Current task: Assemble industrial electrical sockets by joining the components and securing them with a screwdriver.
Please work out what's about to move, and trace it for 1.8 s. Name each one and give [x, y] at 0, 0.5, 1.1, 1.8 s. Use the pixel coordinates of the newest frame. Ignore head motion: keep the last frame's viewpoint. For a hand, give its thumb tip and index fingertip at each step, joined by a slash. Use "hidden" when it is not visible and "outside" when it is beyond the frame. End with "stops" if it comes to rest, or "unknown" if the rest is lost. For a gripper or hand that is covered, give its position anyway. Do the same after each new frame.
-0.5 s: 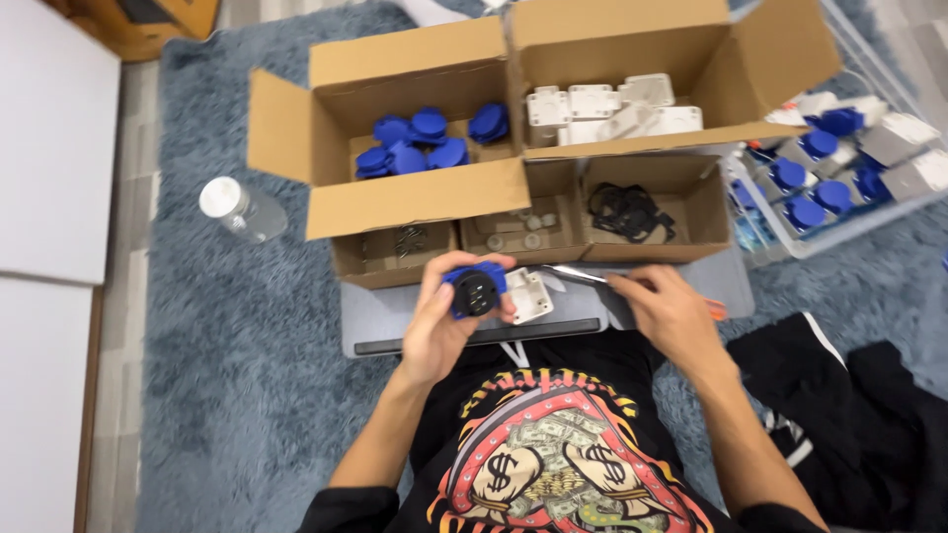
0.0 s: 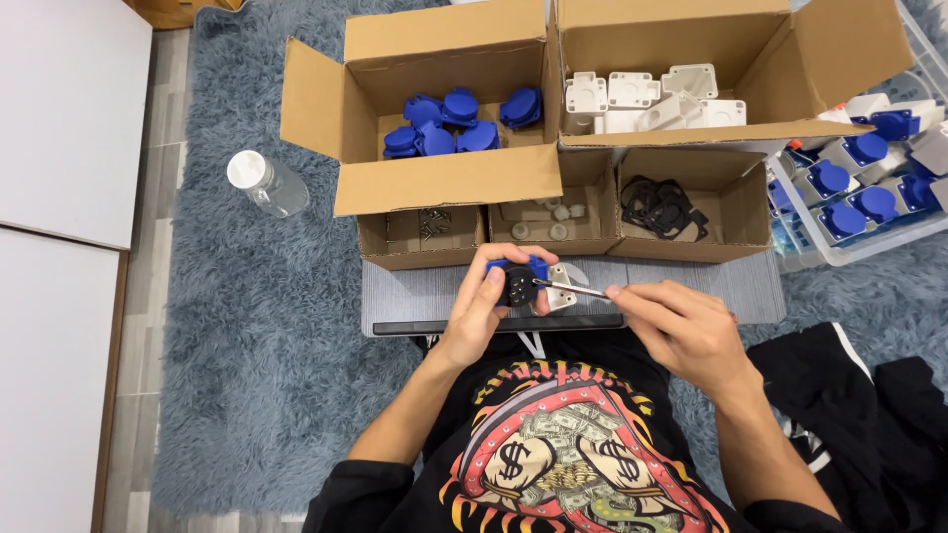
left hand: [494, 272]/[524, 264] [505, 271]/[534, 268] [514, 279]/[532, 280] [495, 271]/[515, 272]
right hand: [625, 299]/[611, 295] [634, 295]/[613, 295] [612, 309]/[592, 307] [601, 309]/[586, 305]

